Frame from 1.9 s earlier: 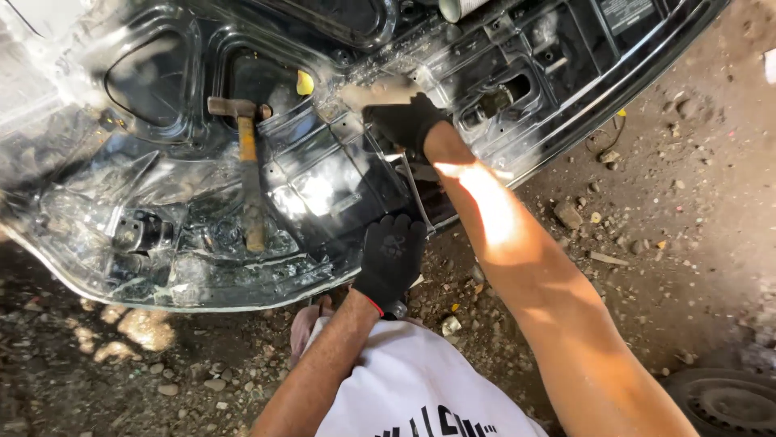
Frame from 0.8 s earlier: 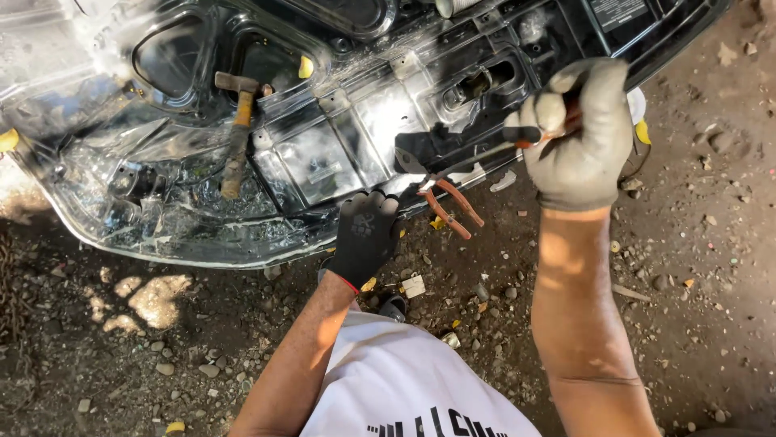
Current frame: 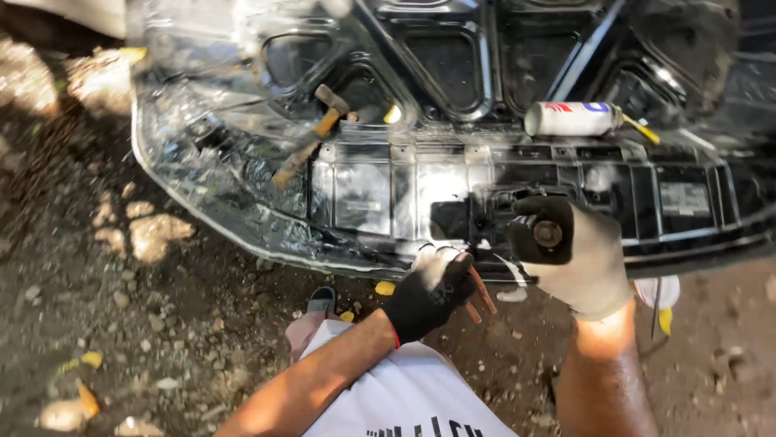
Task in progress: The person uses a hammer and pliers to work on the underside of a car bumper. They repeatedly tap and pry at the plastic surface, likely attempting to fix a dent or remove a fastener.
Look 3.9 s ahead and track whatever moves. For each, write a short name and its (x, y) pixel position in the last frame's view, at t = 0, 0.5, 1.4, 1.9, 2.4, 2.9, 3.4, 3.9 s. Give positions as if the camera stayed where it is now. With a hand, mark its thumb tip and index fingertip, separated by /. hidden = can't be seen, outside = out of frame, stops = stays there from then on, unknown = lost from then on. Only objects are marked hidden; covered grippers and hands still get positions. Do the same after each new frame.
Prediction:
orange-handled pry screwdriver: (544, 234) (480, 276) (395, 332) (346, 334) (364, 320) (350, 294) (340, 233) (354, 190)
left hand: (462, 290)/(474, 275) (449, 239)/(448, 217) (388, 306)/(396, 286) (359, 307)/(375, 295) (372, 287)/(386, 274) (345, 284)/(331, 257) (349, 274)/(338, 257) (342, 277)/(335, 260)
right hand: (519, 232)/(524, 206) (531, 221)/(530, 214) (414, 431)/(408, 431) outside outside/(335, 419) (318, 305)/(328, 295) (315, 177)/(321, 197) (333, 106)/(333, 137)

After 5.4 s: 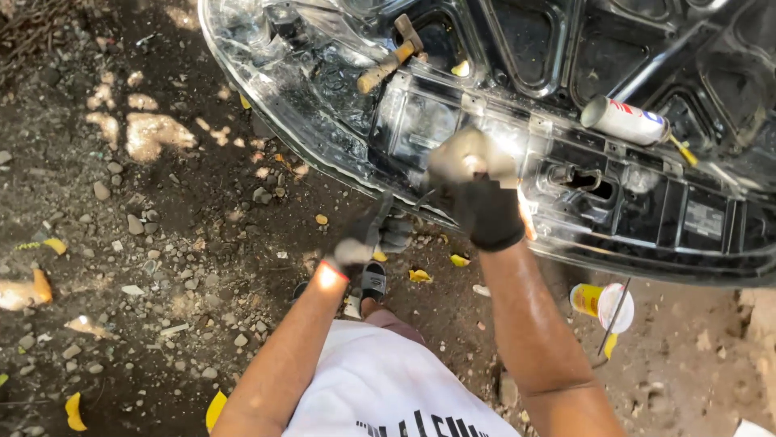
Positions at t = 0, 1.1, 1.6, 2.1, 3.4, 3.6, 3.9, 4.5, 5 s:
orange-handled pry screwdriver: (443, 186) (449, 203) (408, 275) (384, 264) (443, 142) (462, 163) (464, 239) (431, 264) (477, 232)
left hand: (379, 214)/(399, 212) (378, 213)/(395, 223) (379, 218)/(394, 225) (388, 224)/(403, 227) (450, 148)/(448, 149) (459, 164)/(458, 167) (441, 248)/(464, 232) (422, 262)/(445, 262) (442, 227)/(468, 235)
right hand: (439, 153)/(445, 167) (497, 139)/(485, 155) (364, 395)/(400, 356) (325, 366)/(353, 340) (464, 65)/(450, 92) (475, 128)/(478, 131) (460, 225)/(475, 203) (421, 277)/(432, 269) (488, 191)/(495, 197)

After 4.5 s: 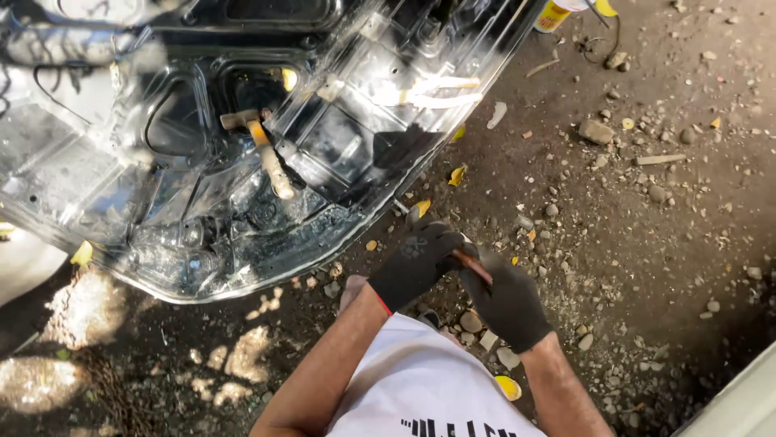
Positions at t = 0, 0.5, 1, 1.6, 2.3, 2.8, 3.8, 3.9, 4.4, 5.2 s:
orange-handled pry screwdriver: (461, 257) (452, 225) (403, 184) (410, 187) (417, 189) (444, 254) hidden hidden hidden (445, 245)
left hand: (455, 264)/(464, 246) (433, 240)/(449, 217) (387, 222)/(389, 201) (380, 219)/(390, 193) (381, 221)/(389, 199) (388, 216)/(401, 199) (397, 238)/(405, 200) (396, 239)/(403, 198) (396, 241)/(394, 207) (396, 221)/(405, 195)
right hand: (469, 273)/(466, 257) (421, 218)/(429, 211) (386, 165)/(391, 189) (305, 117)/(318, 142) (403, 179)/(399, 176) (489, 275)/(488, 262) (391, 165)/(383, 166) (372, 149)/(368, 152) (338, 140)/(342, 156) (474, 264)/(469, 253)

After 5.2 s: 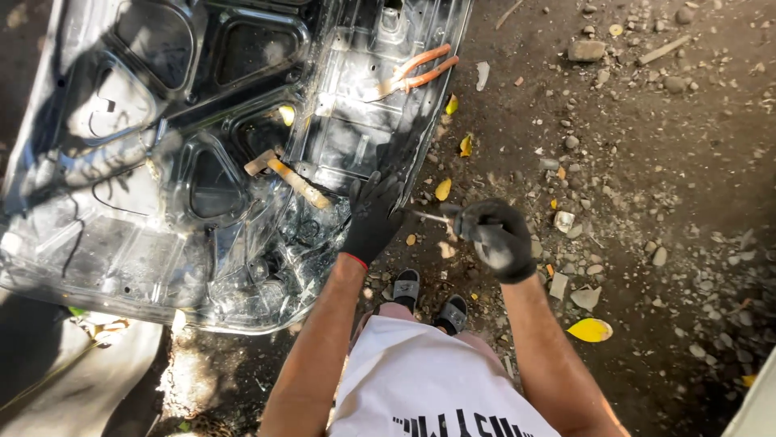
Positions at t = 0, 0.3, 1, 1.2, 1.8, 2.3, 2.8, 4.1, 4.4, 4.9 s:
orange-handled pry screwdriver: (444, 220) (433, 218) (421, 214) (415, 206) (380, 190) (354, 178) (361, 188) (454, 245) (445, 256) (367, 215)
left hand: (400, 212)/(399, 184) (406, 206)/(397, 183) (413, 228)/(398, 189) (413, 231)/(400, 189) (416, 223)/(404, 190) (392, 201)/(391, 197) (395, 204)/(395, 203) (437, 242)/(444, 241) (432, 240)/(430, 236) (378, 236)/(378, 206)
right hand: (477, 227)/(469, 219) (459, 229)/(456, 224) (435, 202)/(420, 203) (421, 188)/(409, 194) (348, 146)/(359, 161) (306, 148)/(325, 168) (319, 152)/(334, 170) (477, 259)/(465, 249) (421, 264)/(416, 251) (337, 188)/(359, 209)

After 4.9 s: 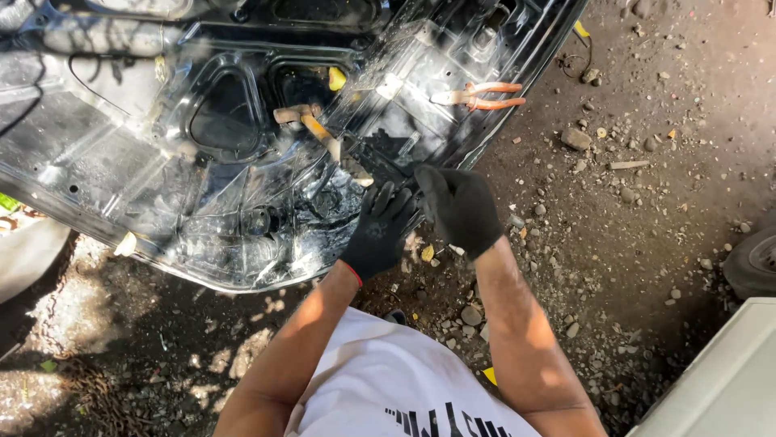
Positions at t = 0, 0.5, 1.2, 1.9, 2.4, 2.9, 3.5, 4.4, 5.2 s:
orange-handled pry screwdriver: (434, 209) (412, 192) (390, 174) (382, 173) (376, 173) (333, 182) (341, 185) (369, 190) (398, 164)
orange-handled pliers: (479, 96) (479, 96) (479, 96) (479, 96) (479, 96) (479, 92) (470, 95) (506, 279) (537, 231)
hammer with worn yellow handle: (330, 143) (330, 143) (330, 143) (330, 143) (330, 143) (292, 168) (308, 175) (313, 172) (333, 158)
left hand: (404, 233)/(417, 205) (410, 240)/(407, 200) (409, 245)/(408, 209) (418, 242)/(417, 211) (391, 199)/(382, 183) (336, 192)/(341, 182) (353, 195)/(358, 183) (388, 205)/(390, 195) (404, 201)/(403, 193)
right hand: (420, 173)/(422, 201) (360, 141)/(376, 158) (347, 110)/(343, 133) (317, 134)/(331, 135) (331, 124)/(317, 133) (386, 158)/(382, 118) (481, 118)/(485, 114) (489, 306)/(475, 294) (488, 249)/(484, 252)

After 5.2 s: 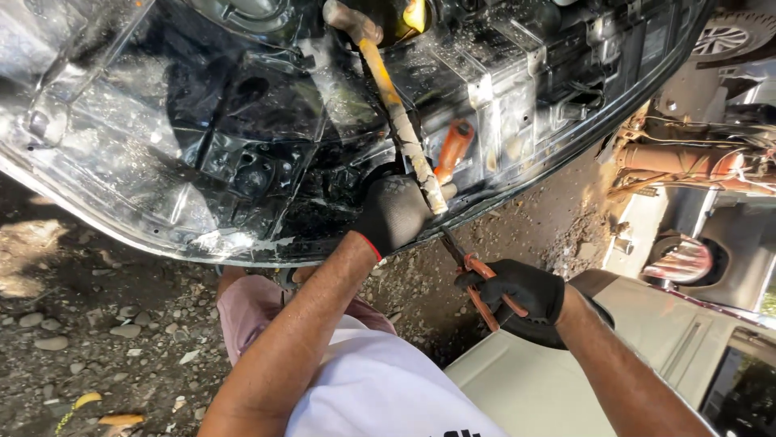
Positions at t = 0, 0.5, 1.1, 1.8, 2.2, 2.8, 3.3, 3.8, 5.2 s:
orange-handled pry screwdriver: (446, 164) (454, 170) (436, 173) (424, 162) (424, 166) (434, 168) (436, 172) (440, 165) (370, 144)
orange-handled pliers: (479, 274) (482, 266) (467, 287) (457, 274) (518, 250) (508, 249) (509, 246) (508, 249) (504, 166)
hammer with worn yellow handle: (395, 112) (393, 113) (388, 120) (379, 108) (373, 113) (382, 111) (381, 114) (387, 107) (378, 125)
left hand: (432, 205)/(427, 194) (451, 199)/(433, 198) (460, 210)/(443, 211) (412, 238)/(401, 237) (448, 216)/(433, 218) (442, 198)/(426, 204) (438, 198)/(418, 201) (437, 194)/(417, 196) (381, 162)/(397, 158)
right hand: (485, 292)/(462, 286) (486, 263)/(460, 269) (470, 304)/(454, 288) (455, 296)/(449, 292) (518, 269)/(500, 262) (511, 261)/(489, 259) (513, 251)/(490, 247) (504, 261)/(493, 256) (531, 198)/(534, 190)

